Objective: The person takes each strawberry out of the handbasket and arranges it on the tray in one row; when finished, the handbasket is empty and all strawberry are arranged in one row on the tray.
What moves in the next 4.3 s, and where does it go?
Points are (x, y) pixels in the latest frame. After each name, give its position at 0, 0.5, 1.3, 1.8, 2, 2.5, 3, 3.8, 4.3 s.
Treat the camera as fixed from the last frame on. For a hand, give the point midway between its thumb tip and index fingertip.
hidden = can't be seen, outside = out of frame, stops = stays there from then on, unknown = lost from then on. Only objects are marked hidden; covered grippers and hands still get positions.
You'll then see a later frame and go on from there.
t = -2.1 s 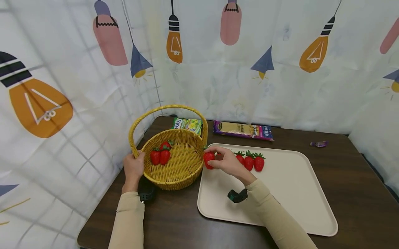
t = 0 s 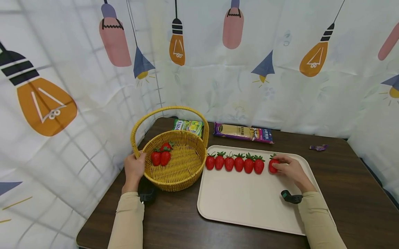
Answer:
right hand: (268, 162) (265, 163) (272, 158) (239, 156) (221, 154) (190, 151) (169, 154) (160, 153) (156, 156)

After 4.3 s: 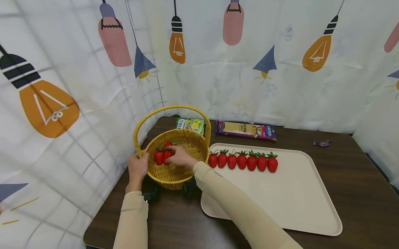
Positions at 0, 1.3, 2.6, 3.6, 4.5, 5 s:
red strawberry: (168, 156) (162, 176) (179, 163) (208, 162) (250, 148) (273, 145)
right hand: (158, 155) (153, 180) (168, 163) (200, 160) (244, 144) (269, 140)

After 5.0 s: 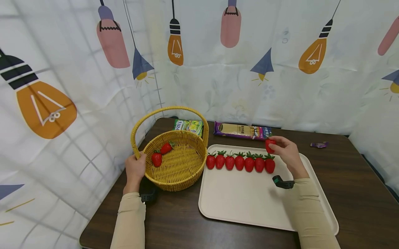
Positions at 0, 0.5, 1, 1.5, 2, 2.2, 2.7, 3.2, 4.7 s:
red strawberry: (270, 146) (283, 150) (285, 160) (282, 166) stops
right hand: (266, 141) (279, 145) (280, 157) (277, 164) (276, 165) (276, 162) (275, 149) (242, 151) (165, 155)

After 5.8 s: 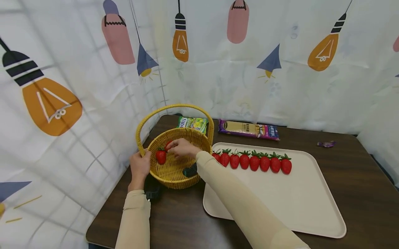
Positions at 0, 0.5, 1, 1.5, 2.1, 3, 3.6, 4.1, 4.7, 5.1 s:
red strawberry: (161, 157) (161, 157) (159, 169) (165, 176) (168, 168) (189, 160) (216, 159) (238, 163) (265, 159) (283, 159)
right hand: (160, 151) (154, 154) (151, 167) (154, 177) (156, 168) (178, 159) (209, 155) (232, 160) (260, 155) (278, 154)

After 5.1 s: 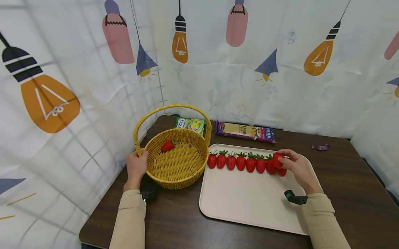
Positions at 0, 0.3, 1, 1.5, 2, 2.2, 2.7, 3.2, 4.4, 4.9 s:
red strawberry: (278, 160) (290, 161) (298, 168) (294, 169) stops
right hand: (274, 156) (286, 158) (294, 164) (290, 165) (289, 166) (290, 165) (295, 160) (278, 153) (196, 154) (176, 150)

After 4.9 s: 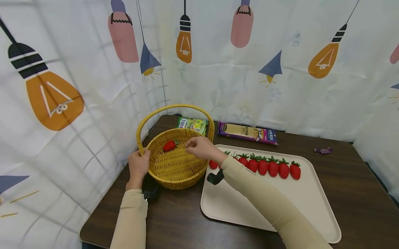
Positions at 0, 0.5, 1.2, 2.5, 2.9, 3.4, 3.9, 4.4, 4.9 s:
red strawberry: (170, 146) (170, 146) (170, 146) (162, 160) (159, 168) (161, 174) (164, 175) (170, 165) (189, 161)
right hand: (179, 150) (172, 144) (167, 138) (155, 157) (151, 165) (150, 174) (151, 177) (157, 166) (179, 160)

